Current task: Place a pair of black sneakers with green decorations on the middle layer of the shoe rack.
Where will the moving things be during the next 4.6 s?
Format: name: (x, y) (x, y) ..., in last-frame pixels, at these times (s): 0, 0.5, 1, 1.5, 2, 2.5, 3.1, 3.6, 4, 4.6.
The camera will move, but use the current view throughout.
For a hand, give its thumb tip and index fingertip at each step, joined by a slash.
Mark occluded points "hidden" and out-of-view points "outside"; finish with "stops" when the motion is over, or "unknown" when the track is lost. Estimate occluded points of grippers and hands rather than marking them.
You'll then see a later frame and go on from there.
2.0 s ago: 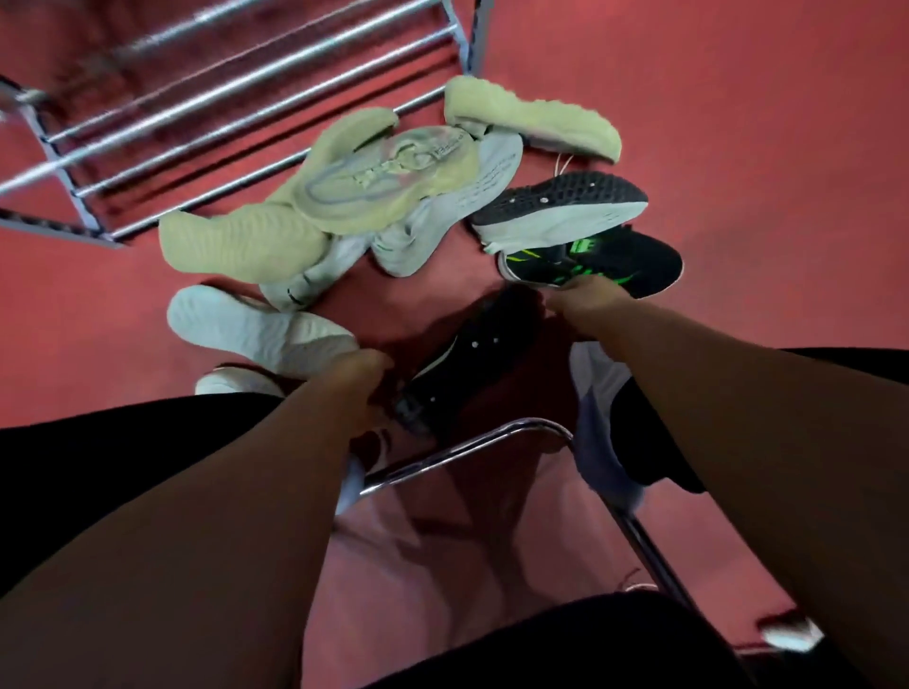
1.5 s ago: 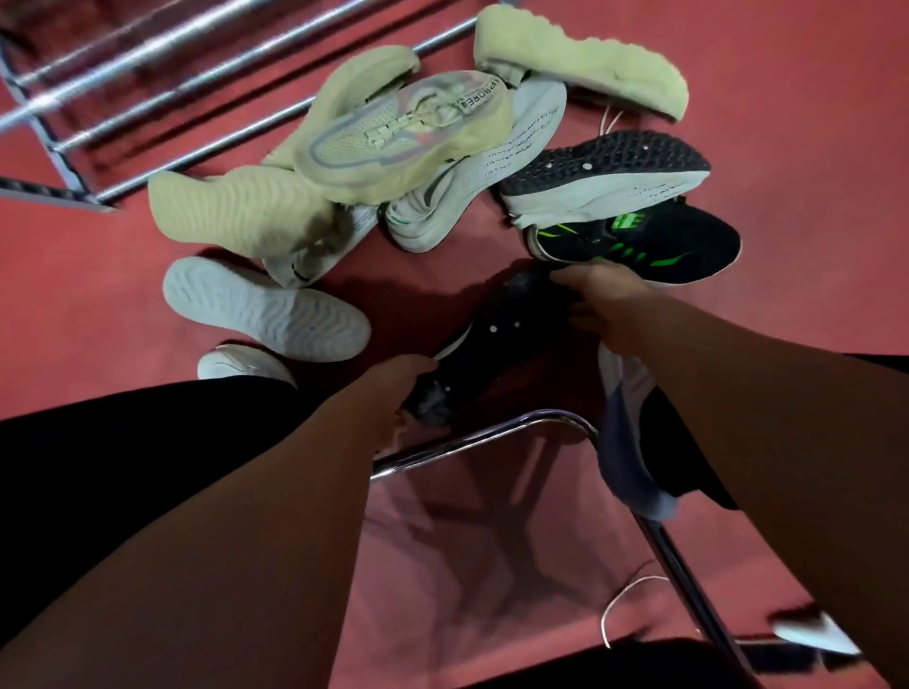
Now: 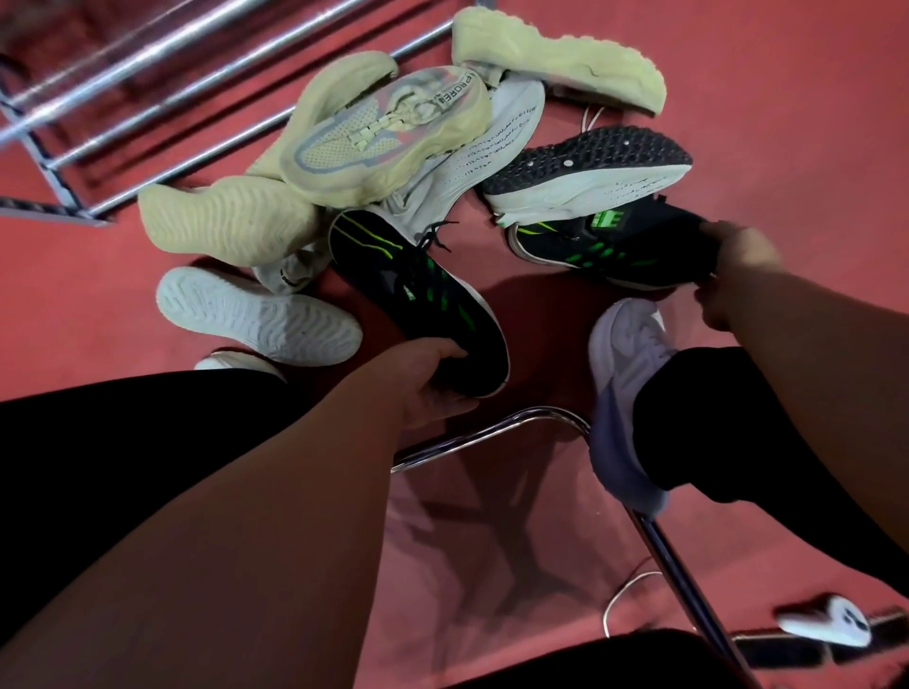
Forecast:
black sneaker with green stripes: (419, 298) (388, 325) (172, 407) outside hidden hidden hidden hidden outside outside
black sneaker with green stripes: (618, 244) (624, 264) (719, 375) hidden hidden hidden hidden hidden outside outside
left hand: (467, 361)/(469, 363) (415, 382)/(416, 391) (132, 436)/(151, 437) outside outside unknown
right hand: (693, 226)/(690, 242) (698, 278)/(700, 280) outside unknown

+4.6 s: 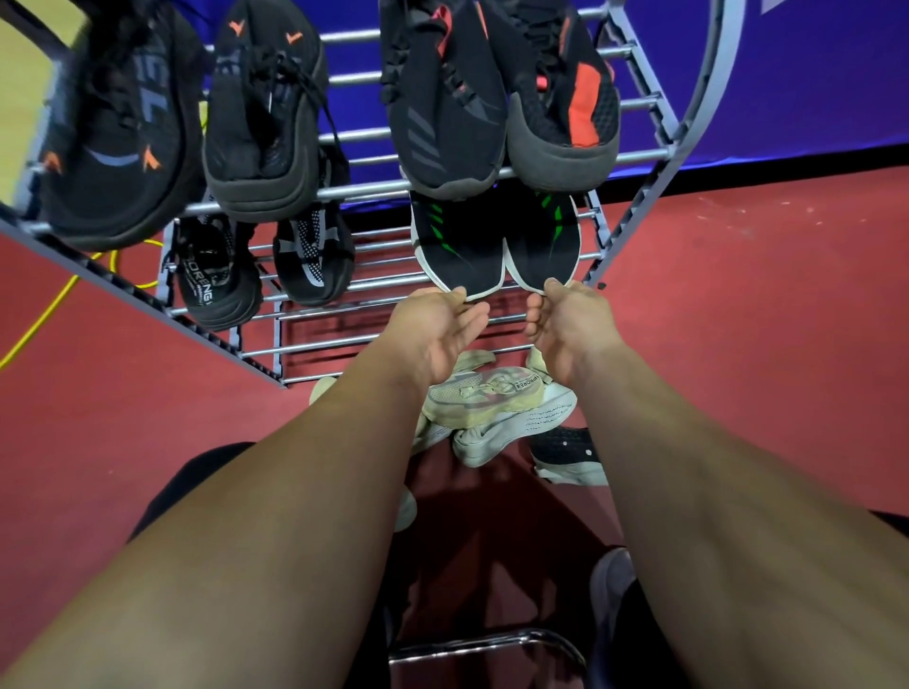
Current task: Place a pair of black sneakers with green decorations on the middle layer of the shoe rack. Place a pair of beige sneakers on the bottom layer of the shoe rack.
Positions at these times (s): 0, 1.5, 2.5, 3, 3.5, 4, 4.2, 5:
white sneaker with black sole: (567, 456) (567, 456) (567, 456) (567, 456) (592, 453) (585, 444) (583, 434) (489, 444)
white sneaker with dashed side pattern: (514, 426) (514, 426) (514, 426) (514, 426) (525, 418) (541, 414) (541, 415) (447, 447)
left hand: (463, 300)/(462, 297) (284, 443)/(277, 389) (324, 444)/(325, 444) (437, 445)/(439, 451) (499, 451)/(497, 453) (517, 451)/(517, 448) (504, 444)/(505, 443) (354, 464)/(357, 470)
right hand: (548, 290)/(547, 290) (575, 439)/(638, 447) (458, 414)/(484, 425) (603, 447)/(605, 455) (641, 453)/(648, 451) (645, 445)/(648, 443) (631, 416)/(653, 431) (472, 403)/(483, 407)

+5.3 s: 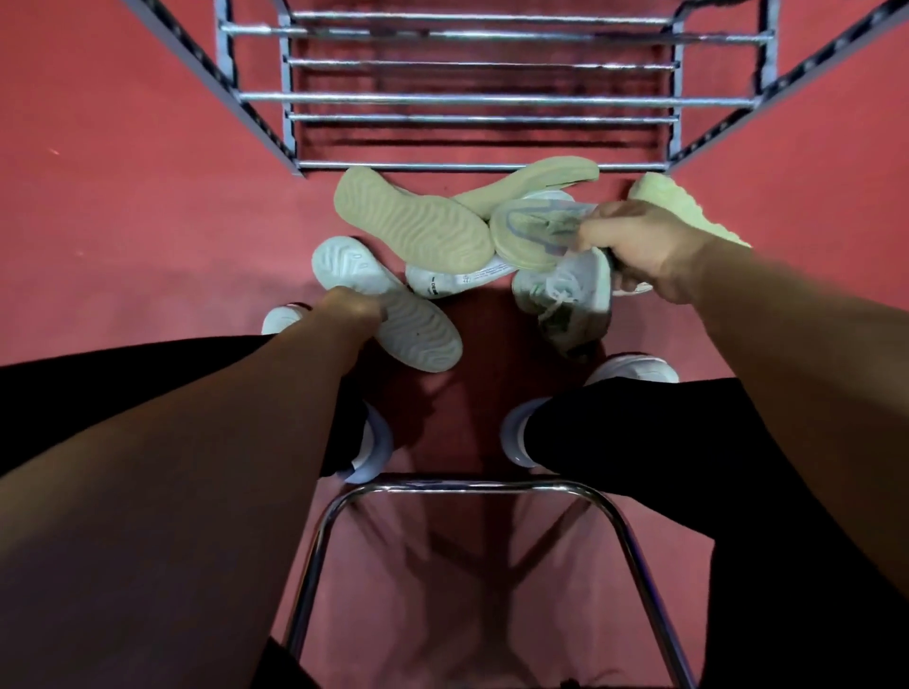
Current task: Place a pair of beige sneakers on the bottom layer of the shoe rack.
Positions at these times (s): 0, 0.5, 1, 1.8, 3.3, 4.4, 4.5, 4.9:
beige sneaker with lime streak: (413, 222) (413, 222) (413, 222) (413, 222) (431, 240) (424, 231) (427, 231) (408, 241)
beige sneaker with lime streak: (528, 182) (528, 182) (528, 182) (528, 182) (528, 182) (506, 167) (507, 164) (531, 155)
chunky beige sneaker with grey and pink trim: (543, 232) (543, 232) (554, 240) (481, 235) (371, 297) (339, 270) stops
white sneaker with black sole: (578, 298) (612, 301) (553, 285) stops
white sneaker with white sole: (389, 305) (389, 303) (392, 298) (454, 359) stops
left hand: (385, 310)/(376, 311) (396, 298)/(395, 306) (382, 307)/(385, 312) (493, 251)/(505, 271) (385, 293)/(401, 304) (466, 277)/(473, 281) (467, 282)/(474, 282) (426, 298)/(434, 288)
right hand: (579, 249)/(582, 248) (663, 251)/(651, 228) (577, 250)/(612, 198) (513, 235)/(532, 235) (474, 276)/(478, 265) (572, 131)/(575, 156) (575, 129)/(573, 149) (625, 93)/(606, 131)

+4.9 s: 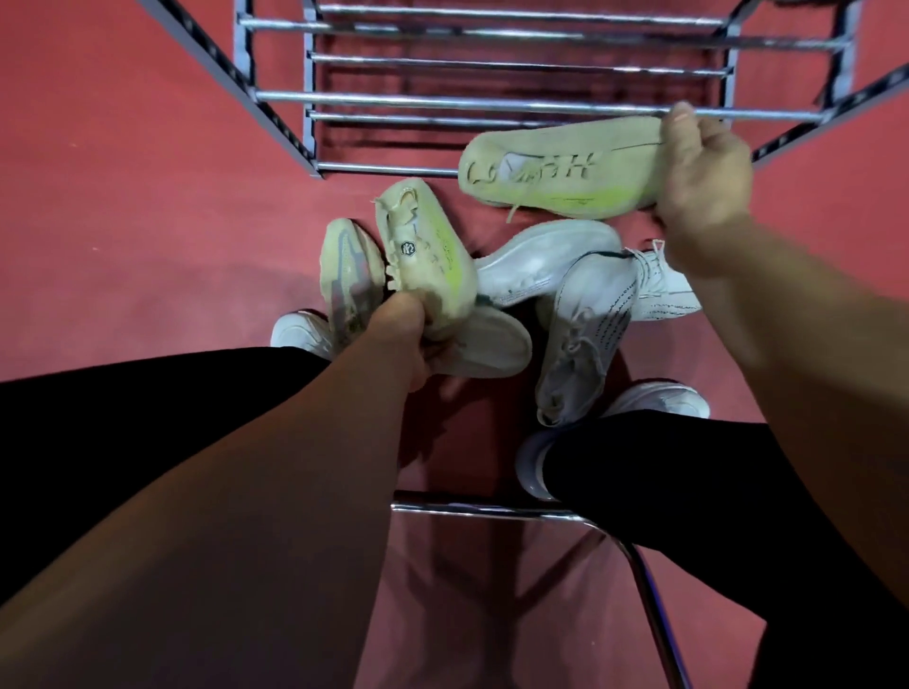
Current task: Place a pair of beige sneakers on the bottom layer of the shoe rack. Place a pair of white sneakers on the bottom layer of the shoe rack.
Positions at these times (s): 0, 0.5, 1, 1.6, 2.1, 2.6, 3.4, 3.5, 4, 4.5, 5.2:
beige sneaker with lime streak: (426, 253) (416, 257) (424, 266) (424, 266) (425, 280) (255, 288) (742, 63) (737, 75) (647, 71) (657, 85) (680, 82)
beige sneaker with lime streak: (565, 168) (515, 281) (515, 281) (512, 275) (549, 257) (798, 244) outside outside (818, 97) (787, 89) (803, 85)
left hand: (442, 315)/(452, 305) (426, 334)/(436, 309) (435, 339)/(446, 327) (433, 341)/(443, 332) (412, 290)/(415, 301) (179, 147)/(219, 234) (652, 149)/(678, 118) (664, 141)/(680, 94) (636, 138)/(630, 152) (648, 152)/(634, 119) (502, 223)/(512, 222)
right hand: (677, 104)/(650, 144) (558, 160)/(562, 190) (521, 356)/(556, 407) (498, 363)/(504, 361) (557, 282)/(565, 307) outside outside/(883, 182) (893, 123)/(856, 163) (810, 122)/(771, 150) (784, 136)/(757, 141) (745, 179)/(723, 209)

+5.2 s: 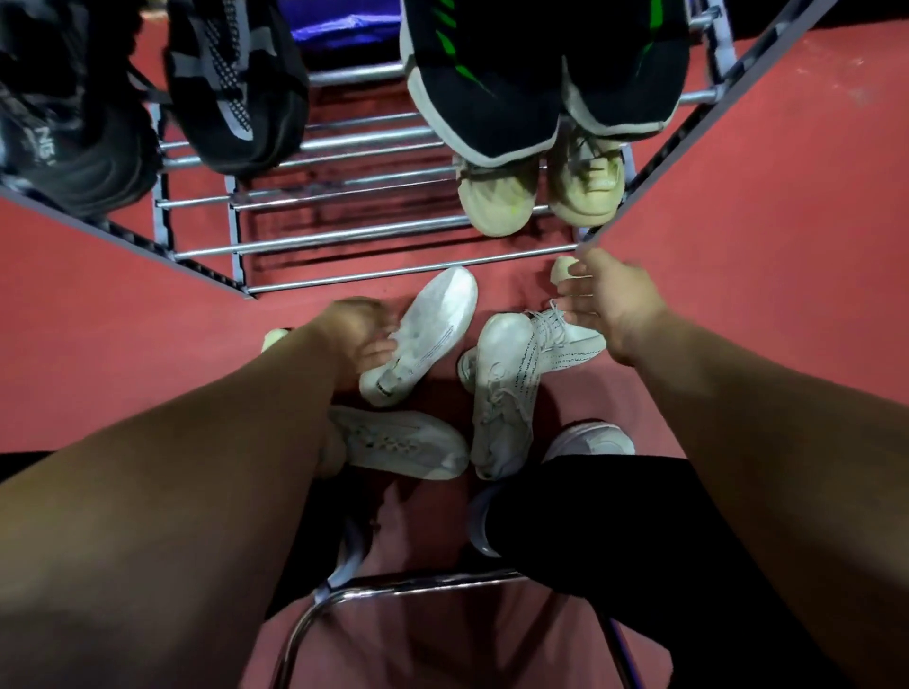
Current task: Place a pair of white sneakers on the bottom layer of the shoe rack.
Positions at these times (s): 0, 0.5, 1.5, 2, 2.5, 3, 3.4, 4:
chunky beige sneaker with grey and pink trim: (277, 340) (277, 340) (277, 340) (299, 400) (308, 382) (298, 396) (189, 383) (189, 365)
chunky beige sneaker with grey and pink trim: (565, 273) (628, 290) (578, 331) (560, 319) (566, 332) (573, 362) (611, 520) (375, 637)
left hand: (396, 316)/(403, 314) (391, 350)/(400, 360) (372, 338)/(383, 342) (302, 428)/(305, 428) (342, 410)/(305, 405) (296, 432)/(291, 440) (79, 535)/(93, 515) (38, 538)/(55, 496)
right hand: (571, 253)/(566, 276) (622, 317)/(644, 290) (597, 250)/(595, 256) (541, 356)/(595, 316) (566, 361)/(607, 348) (609, 350)/(603, 334) (762, 387)/(687, 372) (609, 363)/(648, 466)

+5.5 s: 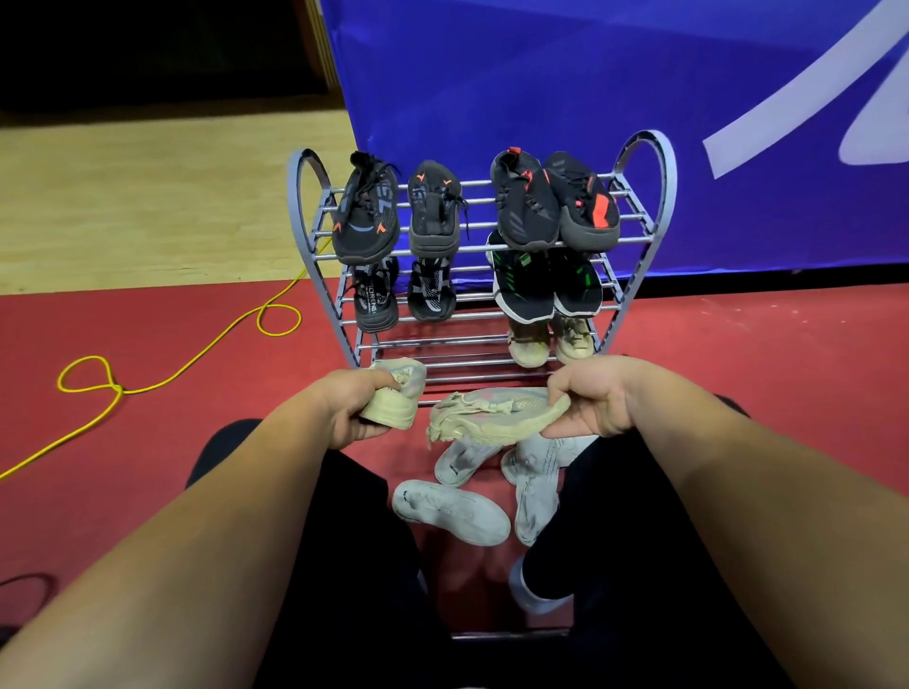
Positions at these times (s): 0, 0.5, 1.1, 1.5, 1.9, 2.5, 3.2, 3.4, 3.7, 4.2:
chunky beige sneaker with grey and pink trim: (393, 392) (378, 406) (388, 369) (393, 365) (393, 363) (395, 357) stops
chunky beige sneaker with grey and pink trim: (497, 415) (481, 389) (451, 360) (446, 355) (448, 358) (439, 350) stops
white sneaker with black sole: (535, 494) (535, 494) (535, 494) (535, 494) (535, 494) (535, 494) (535, 494) (535, 494) (529, 471) (541, 434)
white sneaker with white sole: (463, 460) (463, 460) (463, 460) (463, 460) (463, 460) (463, 460) (463, 460) (463, 460) (463, 460) (475, 442)
left hand: (402, 389)/(398, 387) (394, 428)/(394, 425) (392, 384)/(391, 372) (395, 370)/(394, 379) (395, 379)/(402, 387) (395, 361)/(404, 367) (451, 453)/(452, 459) (470, 456)/(460, 468) (456, 475)/(453, 478) (462, 446)/(460, 454)
right hand: (554, 413)/(538, 416) (500, 431)/(493, 435) (461, 388)/(463, 372) (452, 368)/(456, 375) (449, 375)/(443, 387) (436, 356)/(435, 382) (566, 450)/(567, 454) (546, 474)/(546, 475) (528, 459)/(534, 467) (539, 458)/(543, 479)

